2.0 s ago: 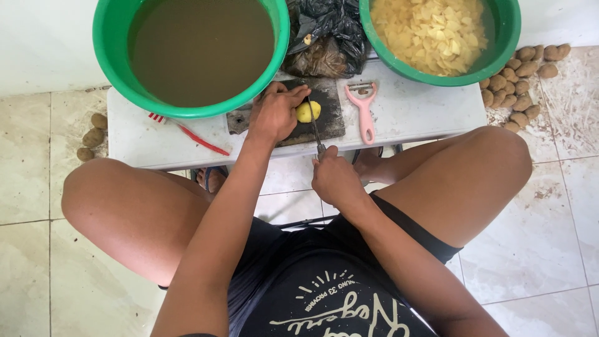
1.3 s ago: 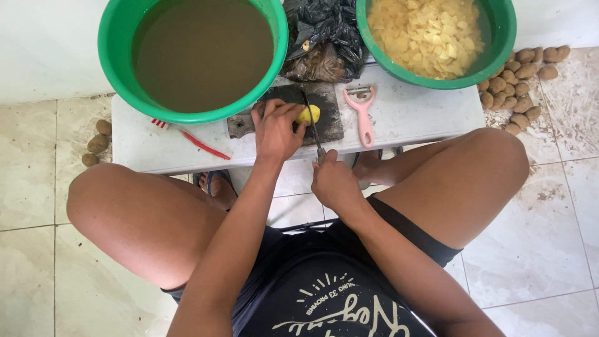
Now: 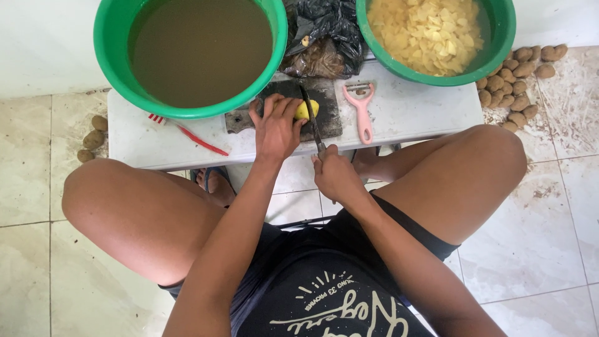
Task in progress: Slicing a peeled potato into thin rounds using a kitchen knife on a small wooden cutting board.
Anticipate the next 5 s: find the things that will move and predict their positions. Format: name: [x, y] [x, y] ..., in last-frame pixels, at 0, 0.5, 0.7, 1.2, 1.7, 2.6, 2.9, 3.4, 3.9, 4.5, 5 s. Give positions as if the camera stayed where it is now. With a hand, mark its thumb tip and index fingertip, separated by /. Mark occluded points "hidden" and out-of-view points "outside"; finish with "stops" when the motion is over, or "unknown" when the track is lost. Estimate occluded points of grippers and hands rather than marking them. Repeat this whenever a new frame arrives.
kitchen knife: [314, 124] [316, 121] [346, 108] [380, 99] [352, 108] [316, 81] [317, 81] [314, 80] [331, 77] [325, 91] [318, 116]
peeled potato: [307, 110] [299, 110] [302, 112] [298, 111] [319, 106] [308, 108] stops
left hand: [304, 119]/[301, 101] [301, 120]/[297, 103] [309, 118]/[305, 95] [353, 117]/[346, 102] [329, 111]/[311, 98] [297, 112]/[302, 101] [306, 117]/[304, 99] [301, 119]/[303, 106] stops
right hand: [315, 158]/[325, 164] [318, 158]/[329, 154] [341, 145]/[350, 140] [371, 137]/[368, 135] [346, 140]/[354, 137] [319, 119]/[326, 109] [318, 116]/[326, 109] [316, 123]/[324, 107] [322, 119]/[328, 112] [322, 123]/[334, 117] [323, 150]/[334, 143]

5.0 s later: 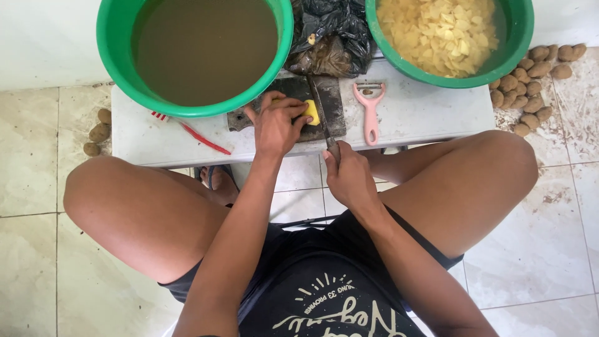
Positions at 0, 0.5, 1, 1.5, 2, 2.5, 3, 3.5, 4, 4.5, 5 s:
kitchen knife: [322, 118] [319, 120] [320, 122] [320, 123] [317, 120] [315, 117] [315, 115] [315, 111] [346, 113] [355, 115] [354, 114]
peeled potato: [311, 112] [313, 113] [313, 112] [314, 113] [314, 111] [313, 111] [312, 111] [313, 111] [315, 111] [316, 109] [305, 78]
left hand: [306, 118]/[307, 110] [303, 117]/[307, 111] [304, 117]/[307, 111] [304, 116]/[308, 113] [303, 115]/[307, 111] [303, 114]/[306, 111] [303, 116]/[306, 109] [303, 117]/[305, 109] [316, 126]/[323, 106] [317, 124]/[323, 108] [305, 95]/[312, 82]
right hand: [326, 153]/[337, 146] [324, 155]/[335, 147] [326, 159]/[336, 152] [326, 164]/[337, 166] [321, 158]/[331, 164] [317, 150]/[327, 156] [316, 146]/[327, 149] [317, 149]/[329, 143] [348, 149]/[358, 144] [360, 146]/[366, 143] [362, 145]/[366, 142]

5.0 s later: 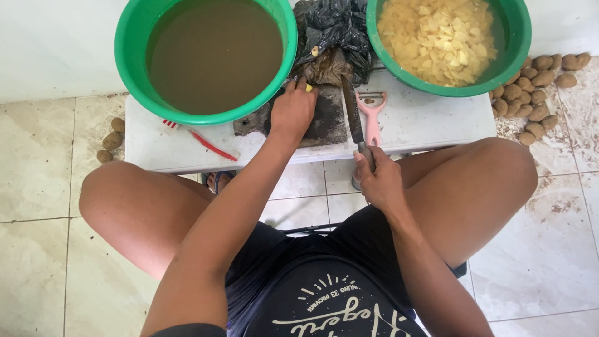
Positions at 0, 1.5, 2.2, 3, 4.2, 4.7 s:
kitchen knife: [355, 122] [315, 135] [304, 136] stops
left hand: [308, 104]/[315, 91] [293, 136]/[284, 121] [294, 139]/[287, 119] [281, 144]/[293, 104] [276, 133]/[294, 103] [275, 133]/[293, 103]
right hand: [363, 152]/[367, 149] [324, 170]/[333, 165] [310, 170]/[322, 161] [308, 169]/[320, 160] [306, 170]/[317, 163] [306, 171]/[319, 165]

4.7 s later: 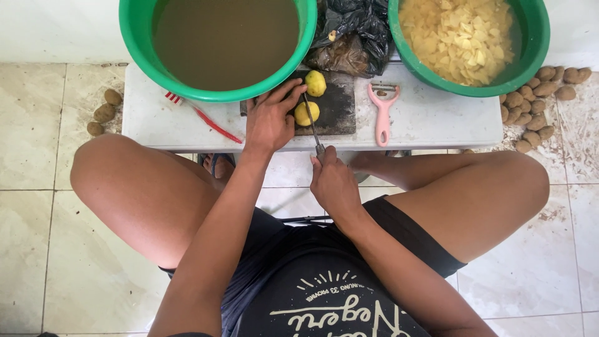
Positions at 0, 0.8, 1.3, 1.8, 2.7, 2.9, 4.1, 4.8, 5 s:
kitchen knife: [313, 126] [311, 124] [335, 125] [352, 122] [325, 127] [319, 125] [313, 125] stops
left hand: [285, 118]/[307, 88] [295, 124]/[299, 101] [311, 125]/[296, 97] [323, 114]/[300, 101] [304, 122]/[298, 99] [302, 119]/[299, 99] [285, 113]/[307, 80] [281, 111]/[307, 80] [281, 110]/[306, 81]
right hand: [315, 159]/[327, 155] [314, 160]/[326, 154] [333, 156]/[346, 151] [350, 155]/[362, 149] [327, 162]/[339, 155] [321, 159]/[331, 153] [314, 158]/[325, 153] [314, 157]/[323, 163] [315, 157]/[323, 164]

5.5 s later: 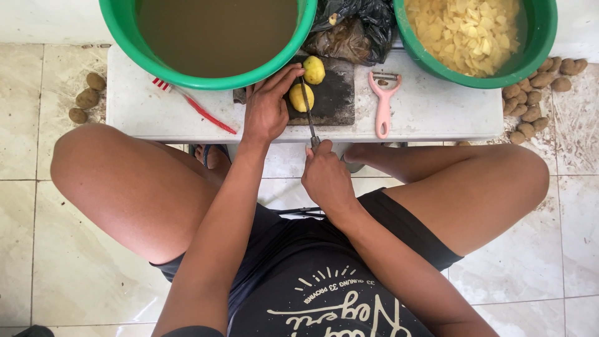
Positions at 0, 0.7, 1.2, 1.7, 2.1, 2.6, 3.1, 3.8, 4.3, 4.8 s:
kitchen knife: [310, 117] [309, 116] [309, 118] [306, 117] [305, 115] [322, 112] [355, 112] stops
peeled potato: [301, 97] [301, 98] [301, 99] [300, 97] [299, 97] [298, 98] [302, 95] [293, 77] [293, 85] [291, 77]
left hand: [275, 97]/[304, 68] [275, 103]/[302, 70] [280, 95]/[304, 73] [287, 104]/[302, 77] [293, 113]/[292, 84] [300, 115]/[291, 79] [310, 107]/[305, 79] [303, 101]/[277, 71] [303, 102]/[281, 66] [297, 91]/[276, 69]
right hand: [312, 150]/[321, 158] [309, 152]/[320, 157] [310, 149]/[318, 157] [310, 149]/[318, 157] [310, 151]/[318, 157] [326, 153]/[333, 149] [358, 152]/[363, 156] stops

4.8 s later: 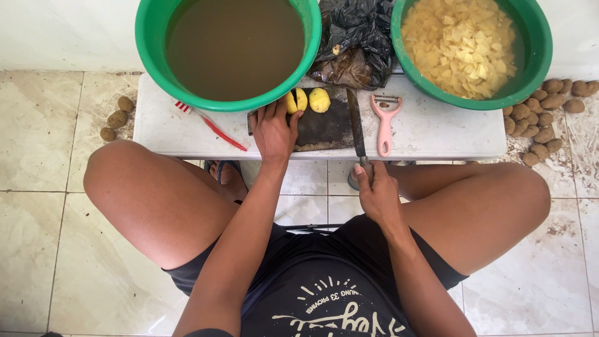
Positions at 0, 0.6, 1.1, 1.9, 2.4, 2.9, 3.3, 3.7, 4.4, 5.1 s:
kitchen knife: [358, 133] [356, 133] [357, 134] [337, 144] [328, 152] [330, 157] [329, 159] [325, 149] [331, 163] [335, 159]
left hand: [303, 112]/[283, 93] [319, 110]/[312, 97] [319, 113]/[315, 103] [311, 128]/[314, 122] [312, 132]/[314, 128] stops
right hand: [361, 168]/[365, 173] [360, 168]/[365, 172] [360, 166]/[365, 169] [343, 178]/[351, 175] [334, 183]/[343, 175] [336, 194]/[346, 184] [335, 197]/[345, 187] [329, 183]/[340, 176] [335, 197]/[347, 189] [339, 191]/[350, 183]

